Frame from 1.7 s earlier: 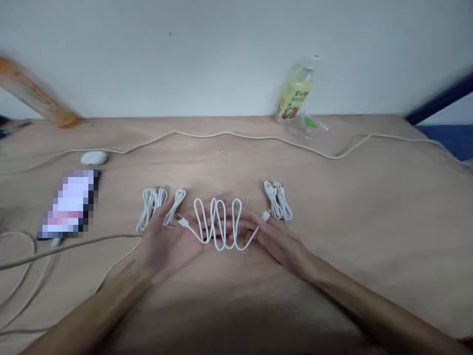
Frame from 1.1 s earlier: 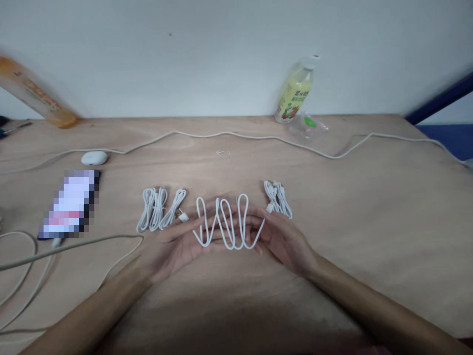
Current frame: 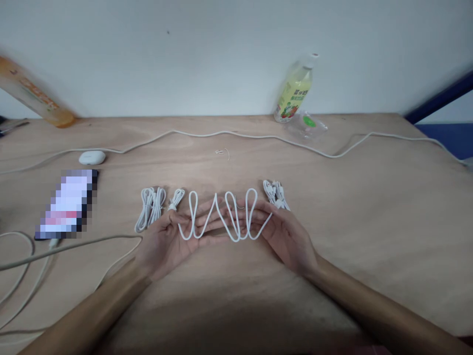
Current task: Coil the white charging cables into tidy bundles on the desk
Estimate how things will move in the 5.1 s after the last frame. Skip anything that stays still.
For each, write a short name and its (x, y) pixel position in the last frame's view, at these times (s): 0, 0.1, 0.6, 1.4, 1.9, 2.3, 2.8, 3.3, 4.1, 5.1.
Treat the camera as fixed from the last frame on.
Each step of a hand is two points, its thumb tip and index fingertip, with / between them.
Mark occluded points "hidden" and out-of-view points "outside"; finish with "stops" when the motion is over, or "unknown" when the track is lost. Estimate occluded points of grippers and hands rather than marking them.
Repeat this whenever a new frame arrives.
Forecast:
white USB charging cable: (222, 216) (222, 215) (222, 224) (221, 256) (230, 268) (227, 275) (232, 249) (240, 239) (237, 243) (225, 245)
left hand: (192, 219)/(223, 198) (192, 220)/(225, 196) (197, 226)/(232, 204) (235, 296)/(247, 272) (238, 302)/(222, 315) (250, 293)/(238, 292) (244, 233)/(228, 262) (235, 230)/(231, 250) (233, 242)/(229, 253) (220, 231)/(219, 257)
right hand: (264, 201)/(245, 210) (264, 202)/(242, 210) (249, 226)/(226, 220) (229, 273)/(213, 247) (221, 304)/(202, 275) (240, 263)/(241, 276) (237, 230)/(244, 241) (243, 223)/(237, 236) (239, 217)/(245, 247) (233, 234)/(234, 253)

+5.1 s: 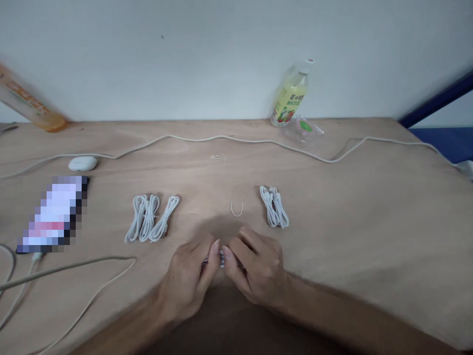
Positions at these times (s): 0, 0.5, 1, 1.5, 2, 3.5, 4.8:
white USB charging cable: (221, 258) (230, 262) (222, 259) hidden hidden (223, 258) (235, 250)
left hand: (215, 243)/(215, 270) (221, 258)/(221, 273) (220, 246)/(220, 268) (222, 240)/(220, 267) (225, 256)/(228, 261) (220, 242)/(217, 273) (232, 257)/(232, 258)
right hand: (229, 247)/(230, 266) (223, 238)/(236, 273) (226, 247)/(225, 266) (226, 248)/(226, 262) (233, 236)/(237, 266) (229, 244)/(232, 266) (239, 231)/(242, 258)

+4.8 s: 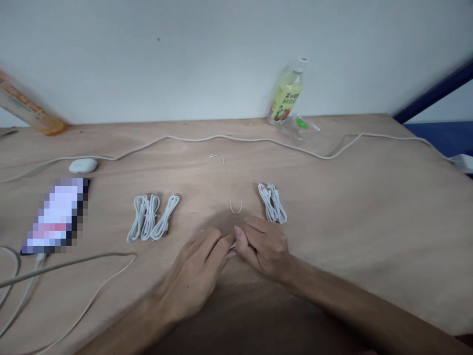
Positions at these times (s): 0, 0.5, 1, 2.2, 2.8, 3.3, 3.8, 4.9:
white USB charging cable: (234, 246) (232, 251) (234, 252) hidden (231, 251) (225, 261) (219, 262) (219, 259)
left hand: (231, 252)/(232, 253) (232, 252)/(228, 258) (230, 250)/(234, 239) (229, 254)/(231, 264) (228, 248)/(230, 266) (219, 253)/(227, 260) (214, 241)/(216, 265) (216, 240)/(214, 268)
right hand: (237, 227)/(241, 253) (237, 230)/(243, 258) (239, 228)/(243, 255) (238, 232)/(242, 260) (234, 237)/(229, 247) (227, 236)/(237, 263) (223, 255)/(215, 263) (224, 247)/(224, 268)

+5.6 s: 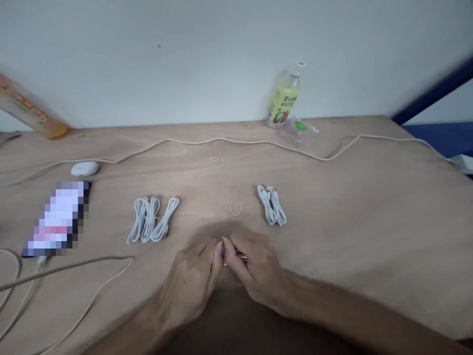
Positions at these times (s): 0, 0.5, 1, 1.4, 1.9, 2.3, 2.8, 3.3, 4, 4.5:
white USB charging cable: (227, 259) hidden hidden hidden hidden hidden (224, 254) (228, 245) (226, 227) (225, 226)
left hand: (222, 246)/(224, 264) (226, 248)/(228, 269) (222, 249)/(222, 271) (225, 251)/(220, 277) (222, 248)/(220, 273) (223, 246)/(224, 266) (221, 247)/(218, 274) (227, 249)/(229, 257) (218, 235)/(219, 249) unknown
right hand: (227, 239)/(233, 266) (230, 239)/(234, 260) (227, 245)/(228, 251) (225, 245)/(231, 260) (224, 240)/(230, 257) (227, 238)/(230, 256) (227, 243)/(230, 259) (231, 227)/(237, 251) (240, 213)/(230, 222) (232, 209)/(235, 217)

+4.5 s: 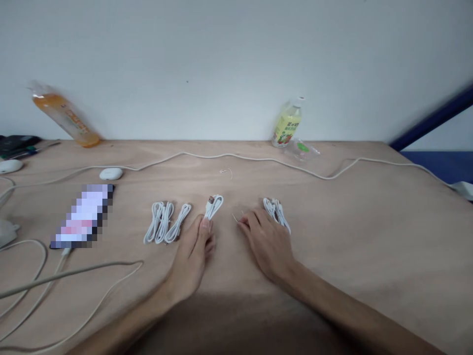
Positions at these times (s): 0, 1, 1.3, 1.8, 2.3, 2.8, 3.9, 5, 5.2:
white USB charging cable: (234, 231) (232, 228) (233, 228) (232, 235) (235, 236) (235, 233) (234, 236) (225, 226) (239, 229)
bent white twist tie: (237, 218) (224, 233) (225, 232) (225, 238) hidden hidden hidden (236, 207) (236, 207)
right hand: (240, 218)/(242, 226) (233, 234)/(233, 240) (232, 236)/(235, 243) (228, 236)/(247, 229) (228, 246)/(225, 230) (228, 241)/(229, 240) (236, 231)/(236, 238) (244, 226)/(233, 224) (241, 227)/(235, 231)

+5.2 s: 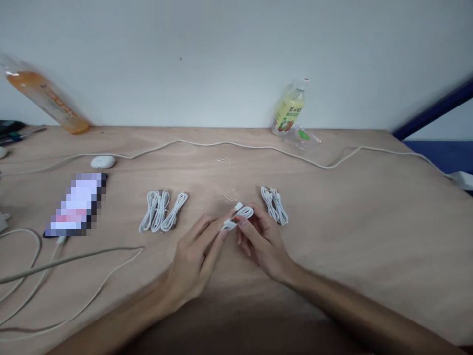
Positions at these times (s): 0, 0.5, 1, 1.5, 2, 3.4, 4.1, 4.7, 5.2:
white USB charging cable: (235, 218) (238, 232) stops
left hand: (224, 231)/(239, 229) (232, 230)/(234, 223) (234, 225)/(226, 227) (232, 224)/(225, 226) (234, 227)/(227, 228) (233, 223)/(223, 229) stops
right hand: (237, 216)/(231, 219) (232, 219)/(238, 230) (229, 220)/(228, 218) (226, 223)/(232, 223) stops

